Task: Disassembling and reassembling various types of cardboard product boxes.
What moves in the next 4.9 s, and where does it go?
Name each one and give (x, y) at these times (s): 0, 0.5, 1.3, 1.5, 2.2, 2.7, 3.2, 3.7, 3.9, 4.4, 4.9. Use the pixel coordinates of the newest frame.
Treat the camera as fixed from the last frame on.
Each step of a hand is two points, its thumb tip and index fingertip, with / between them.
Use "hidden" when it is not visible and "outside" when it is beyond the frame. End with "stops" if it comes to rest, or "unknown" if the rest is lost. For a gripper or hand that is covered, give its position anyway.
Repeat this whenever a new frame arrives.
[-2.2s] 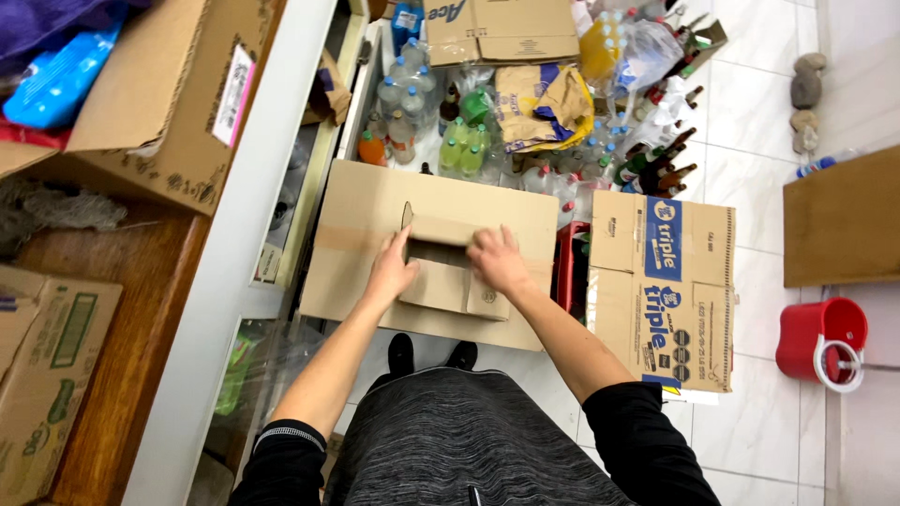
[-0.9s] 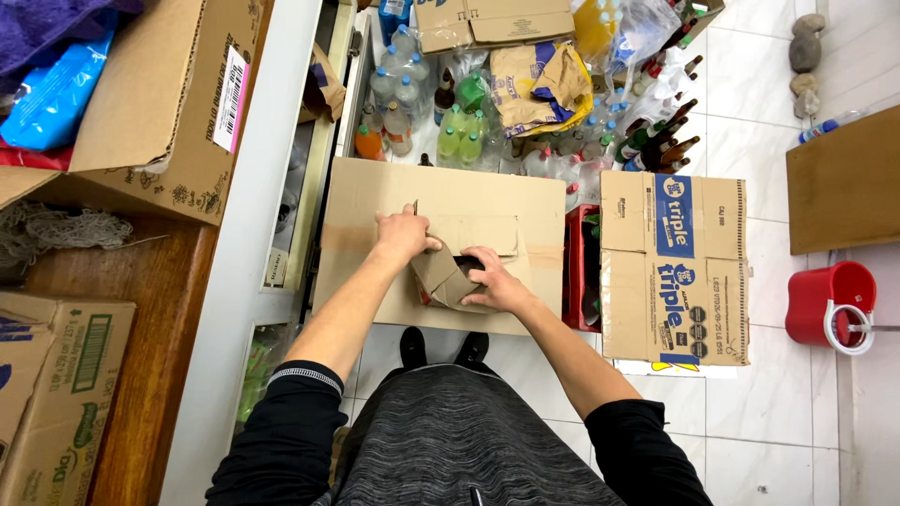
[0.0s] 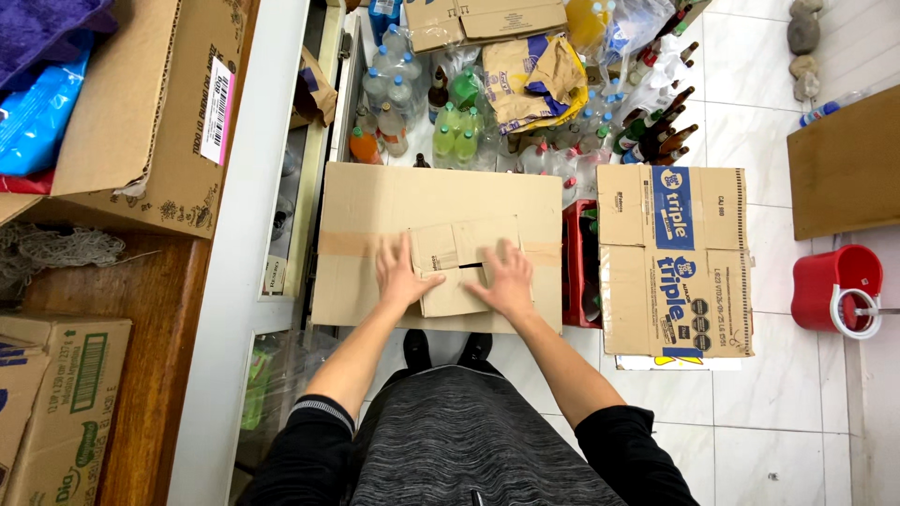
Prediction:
small brown cardboard box with red Triple logo: (463, 267) (469, 268) (369, 394) (356, 477) outside outside outside hidden hidden hidden hidden
left hand: (444, 276)/(404, 231) (441, 273)/(410, 258) (380, 429)/(327, 454) outside outside outside outside unknown
right hand: (460, 285)/(482, 246) (488, 262)/(520, 247) (399, 375)/(380, 316) (387, 456)/(346, 401) outside outside outside unknown

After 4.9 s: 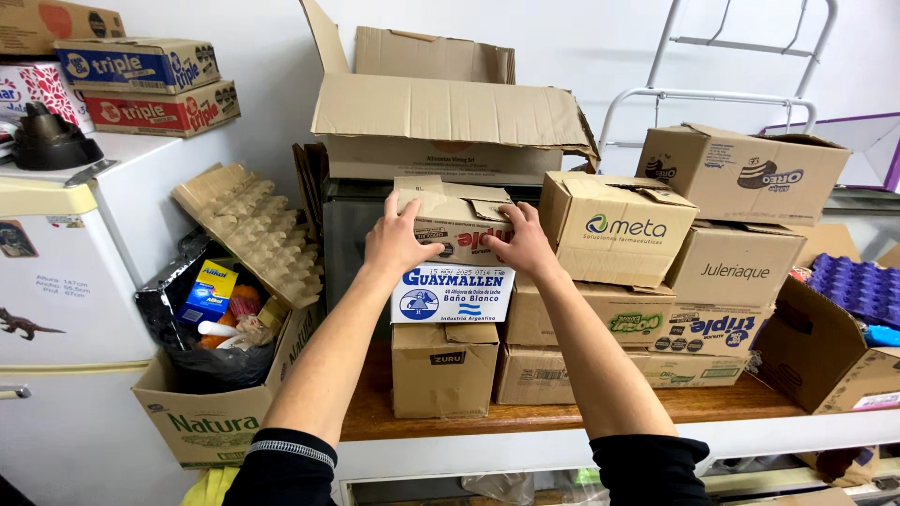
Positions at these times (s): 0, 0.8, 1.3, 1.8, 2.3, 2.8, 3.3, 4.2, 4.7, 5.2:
small brown cardboard box with red Triple logo: (453, 221) (474, 235) hidden hidden hidden hidden hidden hidden hidden hidden
left hand: (443, 249)/(419, 204) outside/(635, 475) outside outside outside outside outside outside outside outside
right hand: (483, 240)/(498, 209) outside outside outside outside outside outside outside outside outside

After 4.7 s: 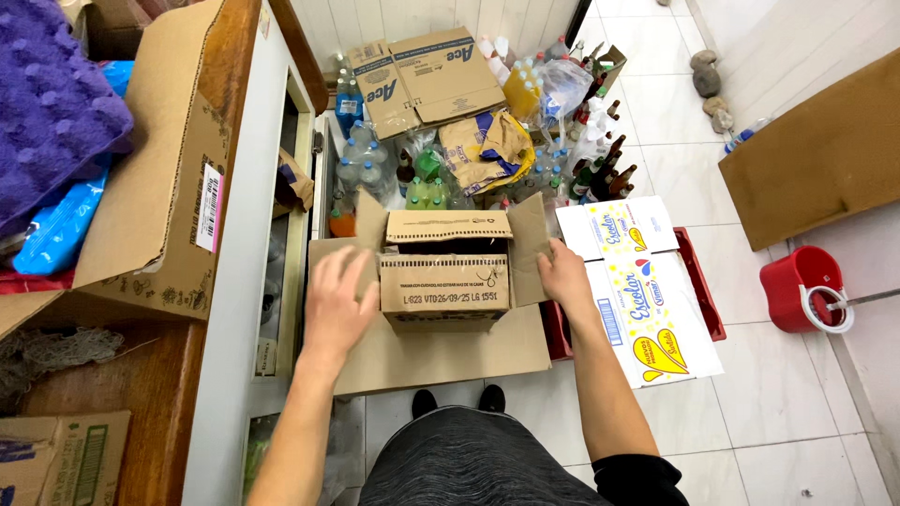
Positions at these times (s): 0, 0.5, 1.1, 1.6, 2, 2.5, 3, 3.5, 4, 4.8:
brown cardboard box with blue Triple logo: (447, 267) (459, 253) (442, 255) (432, 260) (426, 267) (430, 270) (433, 271) (432, 271) (450, 246) (451, 272)
left hand: (371, 281)/(370, 250) (432, 296)/(453, 217) (432, 307)/(441, 234) (435, 303)/(416, 252) (414, 306)/(409, 260) (368, 330)/(370, 283) (407, 274)/(432, 252) (379, 233)/(359, 221) (357, 257)/(382, 257) (427, 309)/(436, 268)
right hand: (540, 258)/(542, 253) (541, 260)/(540, 249) (480, 243)/(473, 198) (459, 249)/(459, 235) (448, 257)/(457, 242) (427, 302)/(430, 267) (423, 311)/(427, 277) (417, 280)/(423, 253) (554, 250)/(519, 249) (504, 277)/(522, 261)

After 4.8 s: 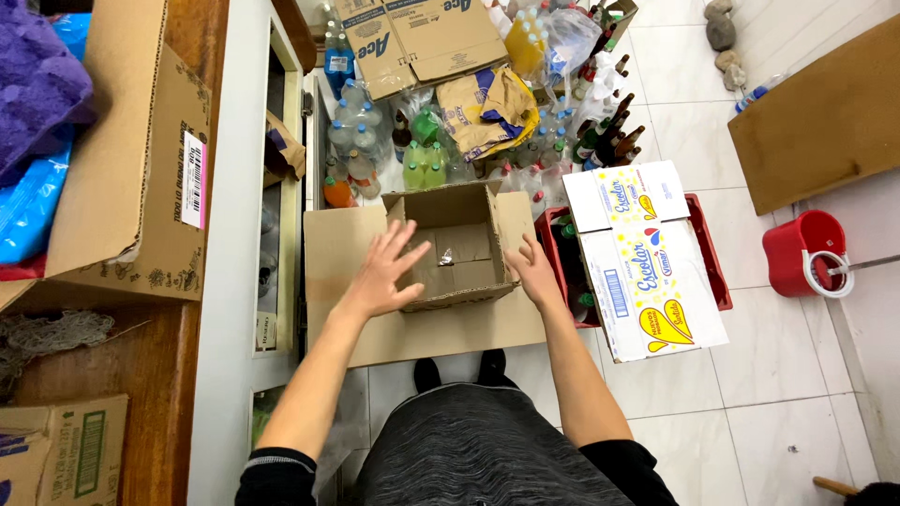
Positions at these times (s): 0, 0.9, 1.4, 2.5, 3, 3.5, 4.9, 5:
brown cardboard box with blue Triple logo: (450, 250) (445, 246) (442, 255) (437, 262) (438, 261) (438, 269) stops
left hand: (425, 287)/(434, 244) (410, 255)/(437, 214) (411, 278)/(405, 252) (370, 321)/(387, 288) (389, 306)/(408, 297) (420, 289)/(436, 289) (419, 275)/(388, 280) (414, 286)/(383, 294)
right hand: (505, 251)/(524, 234) (484, 281)/(479, 276) (451, 236)/(448, 224) (453, 305)/(445, 273) (451, 305)/(439, 276) (450, 311)/(440, 283) (476, 245)/(485, 246) (468, 247)/(479, 245)

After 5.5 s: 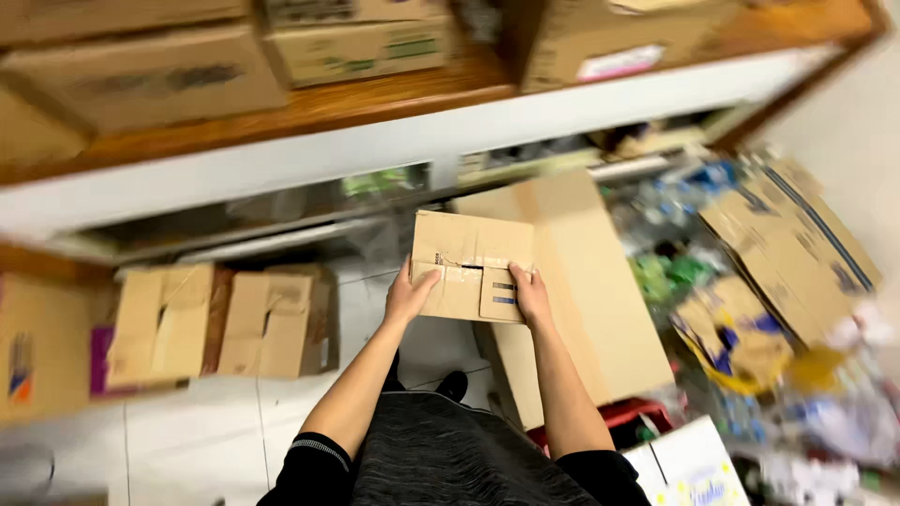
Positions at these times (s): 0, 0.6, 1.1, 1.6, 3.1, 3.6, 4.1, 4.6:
brown cardboard box with blue Triple logo: (471, 267) (259, 336) (194, 374) (192, 330) (233, 325) (242, 317) (242, 317) hidden
white Escolar cardboard box: (685, 468) (685, 468) (685, 468) (685, 468) (685, 468) (685, 468) (685, 468) outside
left hand: (445, 271)/(414, 254) (230, 362)/(211, 366) (163, 411)/(153, 420) (166, 364)/(167, 382) (222, 348)/(212, 373) (253, 340)/(220, 339) (431, 341)/(433, 318) (589, 481)/(594, 437)
right hand: (505, 262)/(525, 266) (269, 314)/(310, 293) (197, 347)/(242, 314) (193, 299)/(235, 271) (247, 300)/(258, 269) (304, 292)/(321, 273) (456, 344)/(466, 334) outside

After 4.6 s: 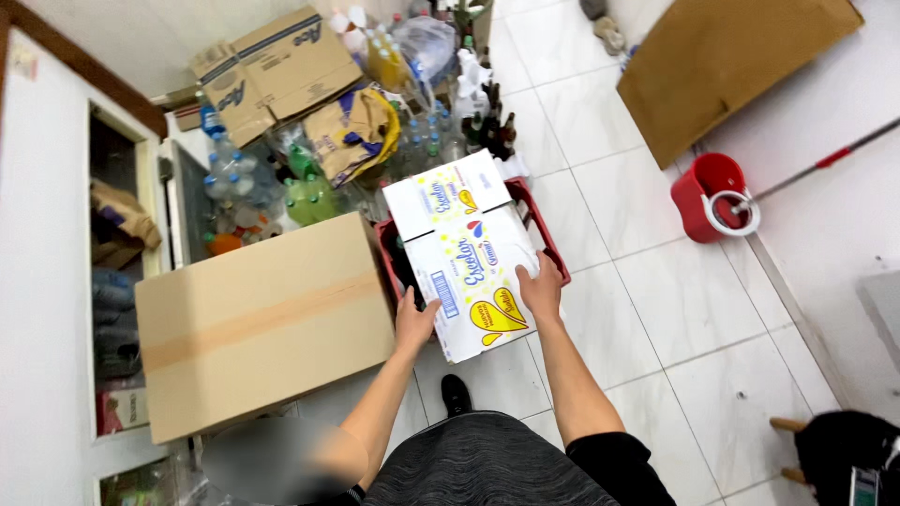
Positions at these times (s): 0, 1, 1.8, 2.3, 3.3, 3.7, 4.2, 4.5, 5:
white Escolar cardboard box: (468, 254) (460, 253) (261, 314) (205, 318) (179, 327) (189, 333) (172, 339) (163, 338) (167, 344)
left hand: (439, 300)/(410, 287) (407, 271)/(406, 263) (282, 374)/(288, 370) (195, 379)/(190, 359) (208, 344)/(191, 286) (212, 345)/(195, 290) (174, 377)/(150, 327) (137, 395)/(153, 326) (122, 398)/(160, 338)
right hand: (518, 266)/(539, 252) (531, 254)/(531, 263) (357, 245)/(334, 214) (305, 261)/(315, 224) (295, 286)/(299, 282) (295, 289)/(254, 253) (262, 328)/(260, 300) (191, 390)/(193, 331) (212, 385)/(200, 354)

